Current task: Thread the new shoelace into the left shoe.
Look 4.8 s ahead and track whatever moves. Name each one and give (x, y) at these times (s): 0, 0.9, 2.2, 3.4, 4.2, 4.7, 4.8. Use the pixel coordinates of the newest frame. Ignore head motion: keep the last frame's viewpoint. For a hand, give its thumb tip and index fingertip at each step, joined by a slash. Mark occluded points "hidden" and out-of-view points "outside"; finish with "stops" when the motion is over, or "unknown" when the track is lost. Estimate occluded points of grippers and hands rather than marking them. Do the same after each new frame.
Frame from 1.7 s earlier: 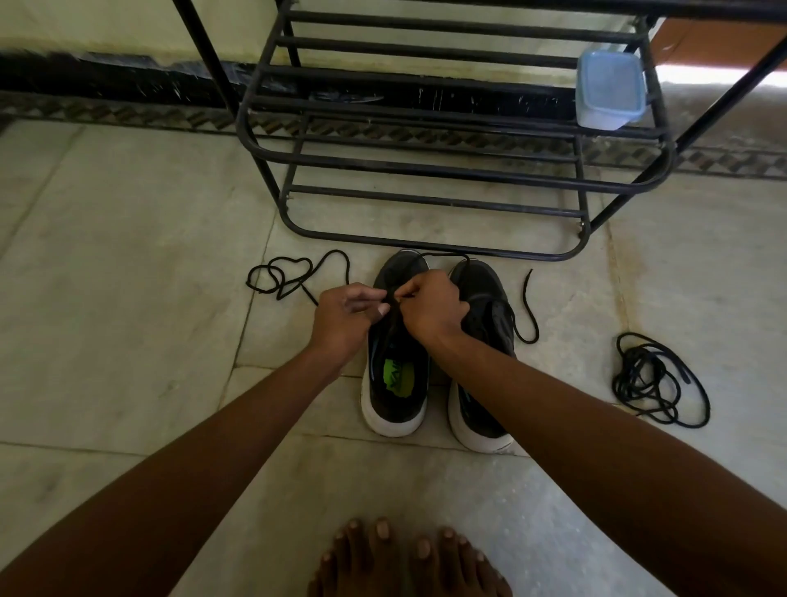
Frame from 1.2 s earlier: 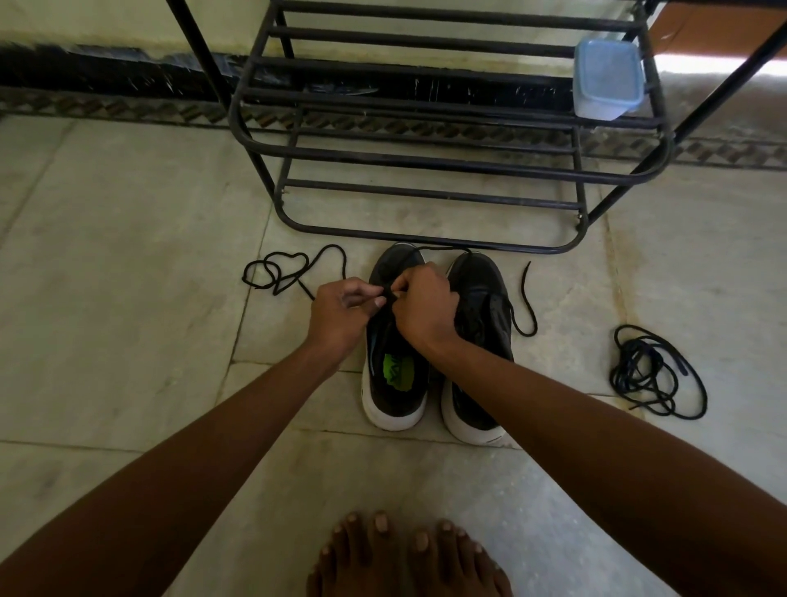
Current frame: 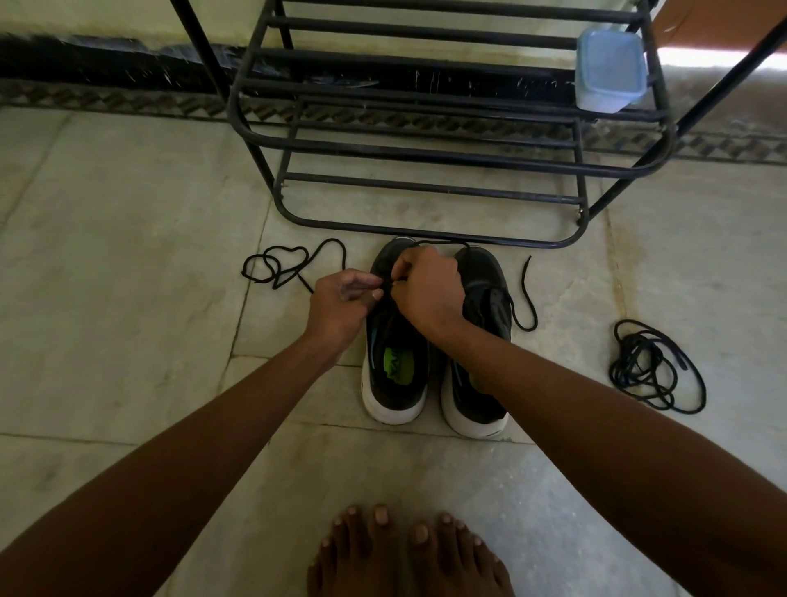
black shoelace: (418, 244) (419, 254) (408, 269) (399, 270) (368, 256) (372, 273) (373, 265)
left hand: (377, 293)/(380, 281) (405, 289)/(384, 280) (379, 288)/(383, 290) (368, 282)/(376, 280) (324, 200)/(334, 223) (357, 263)/(345, 267) (352, 231)/(341, 243)
right hand: (404, 284)/(394, 278) (423, 266)/(420, 269) (403, 291)/(397, 290) (399, 295)/(406, 274) (397, 333)/(404, 327) stops

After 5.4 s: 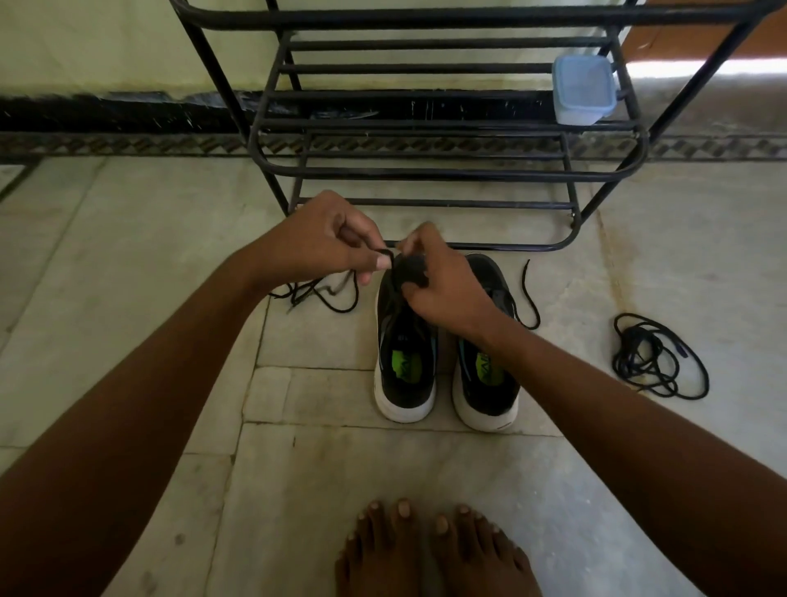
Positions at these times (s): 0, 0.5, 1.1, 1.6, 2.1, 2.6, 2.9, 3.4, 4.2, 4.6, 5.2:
black shoelace: (391, 256) (419, 255) (446, 270) (446, 274) (438, 271) (445, 214) (437, 173) (428, 131) (436, 121) (429, 291) (415, 291)
left hand: (387, 260)/(385, 264) (322, 268)/(324, 273) (379, 260)/(405, 257) (408, 248)/(414, 251) (396, 152)/(412, 155) (357, 4)/(397, 13) outside outside unknown
right hand: (406, 285)/(410, 259) (432, 234)/(433, 223) (526, 253)/(520, 267) (527, 284)/(535, 276) (527, 177)/(525, 155) outside/(498, 10) outside outside outside (459, 154)/(457, 154) (432, 299)/(427, 279)

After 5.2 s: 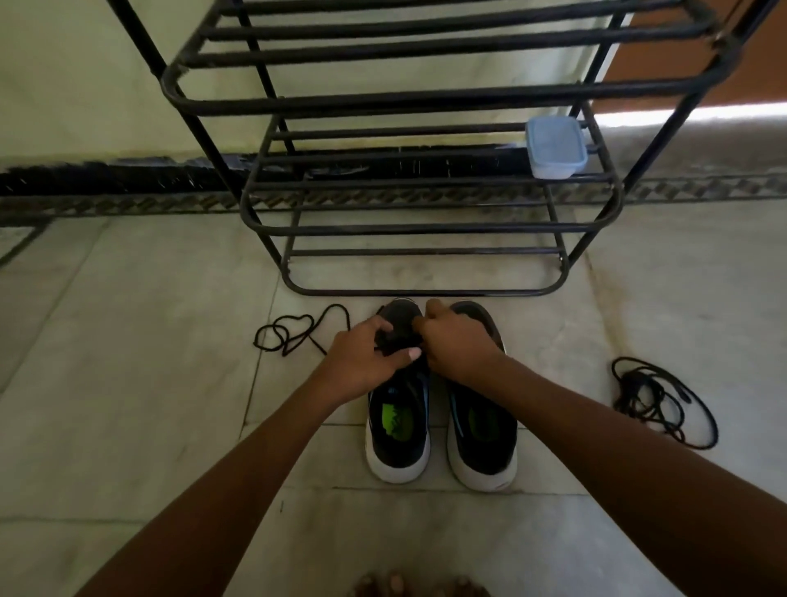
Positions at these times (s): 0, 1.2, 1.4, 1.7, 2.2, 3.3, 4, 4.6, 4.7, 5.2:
black shoelace: (403, 342) (417, 342) (411, 349) (406, 310) (380, 242) (418, 365) (408, 345) (401, 343) (399, 342) (424, 337)
left hand: (418, 351)/(395, 325) (368, 325)/(366, 313) (339, 275)/(353, 259) (286, 73)/(307, 73) outside (319, 187)/(332, 196) (374, 339)/(387, 340) (369, 330)/(373, 332) (379, 331)/(379, 330) (334, 190)/(348, 185)
right hand: (422, 349)/(417, 329) (456, 298)/(440, 294) (455, 263)/(439, 241) (479, 44)/(459, 50) outside (463, 123)/(452, 105) (417, 379)/(409, 366) (409, 384)/(398, 355) (411, 374)/(398, 347) (474, 140)/(459, 142)

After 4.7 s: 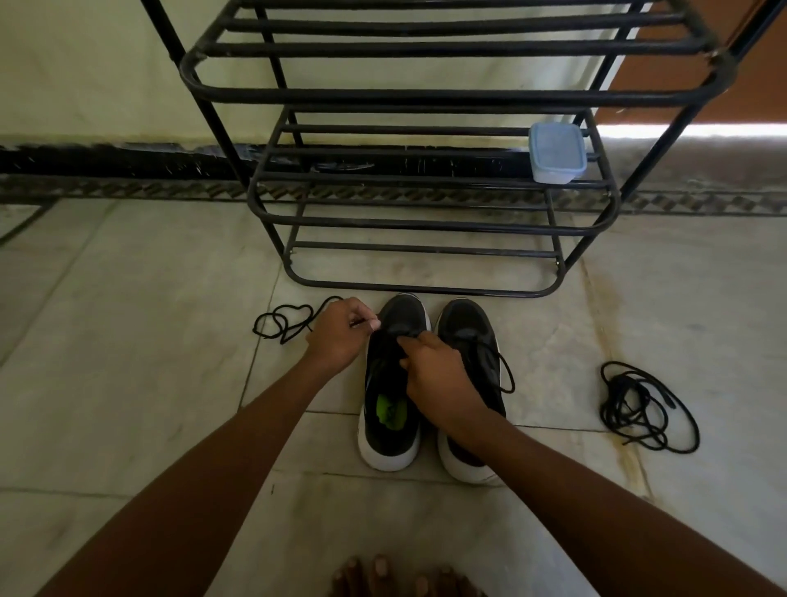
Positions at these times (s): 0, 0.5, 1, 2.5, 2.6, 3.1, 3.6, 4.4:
black shoelace: (396, 335) (421, 322) (408, 199) (420, 192) (420, 188) (426, 187) (428, 195) (420, 335)
left hand: (377, 323)/(376, 322) (343, 179)/(356, 175) outside outside outside outside outside (405, 325)/(394, 309)
right hand: (405, 365)/(395, 339) (477, 137)/(463, 138) outside outside outside outside outside (430, 286)/(433, 286)

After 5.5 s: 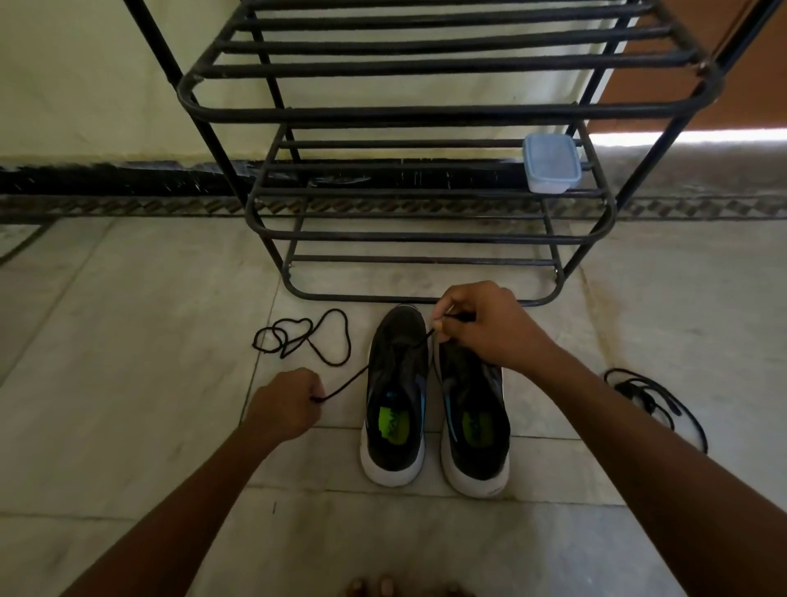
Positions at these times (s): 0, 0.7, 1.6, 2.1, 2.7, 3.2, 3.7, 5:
black shoelace: (396, 351) (414, 345) (408, 347) (390, 349) (382, 355) (384, 351) (379, 346) (365, 371)
left hand: (315, 404)/(317, 393) (393, 347)/(390, 354) (406, 357)/(386, 347) (374, 358)/(380, 354) (373, 355)/(382, 353) (373, 353)/(382, 352) (340, 334)/(349, 329) (348, 406)/(338, 428)
right hand: (440, 321)/(436, 322) (423, 325)/(422, 323) (426, 342)/(415, 344) (406, 350)/(402, 352) (402, 358)/(393, 360) (400, 353)/(392, 348) (387, 396)/(399, 380) (403, 406)/(409, 368)

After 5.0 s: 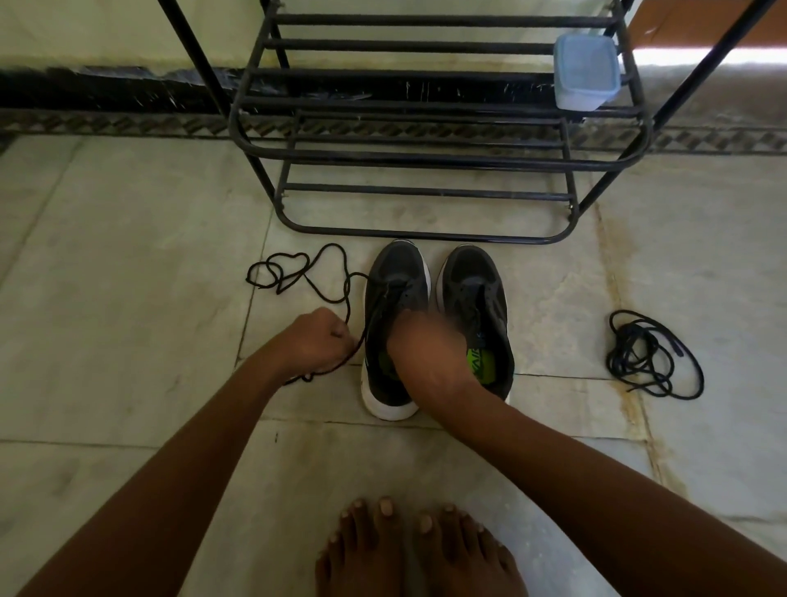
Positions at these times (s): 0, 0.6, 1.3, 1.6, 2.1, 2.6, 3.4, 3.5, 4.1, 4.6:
black shoelace: (366, 308) (358, 304) (361, 223) (370, 214) (388, 288) (381, 275) (382, 272) (381, 268) (401, 273) (406, 278)
left hand: (349, 342)/(338, 363) (338, 321)/(334, 323) (291, 256)/(292, 255) (283, 308)/(291, 309) (353, 307)/(356, 308) (365, 287)/(381, 271) (384, 273)/(379, 272) (384, 270)/(380, 269) (403, 278)/(406, 279) (408, 282)/(407, 281)
right hand: (405, 343)/(413, 305) (409, 365)/(415, 325) (375, 231)/(372, 205) (397, 205)/(394, 187) (423, 292)/(422, 285) (392, 322)/(404, 296) (401, 302)/(413, 297) (402, 302)/(414, 296) (427, 295)/(421, 290) (431, 297)/(426, 291)

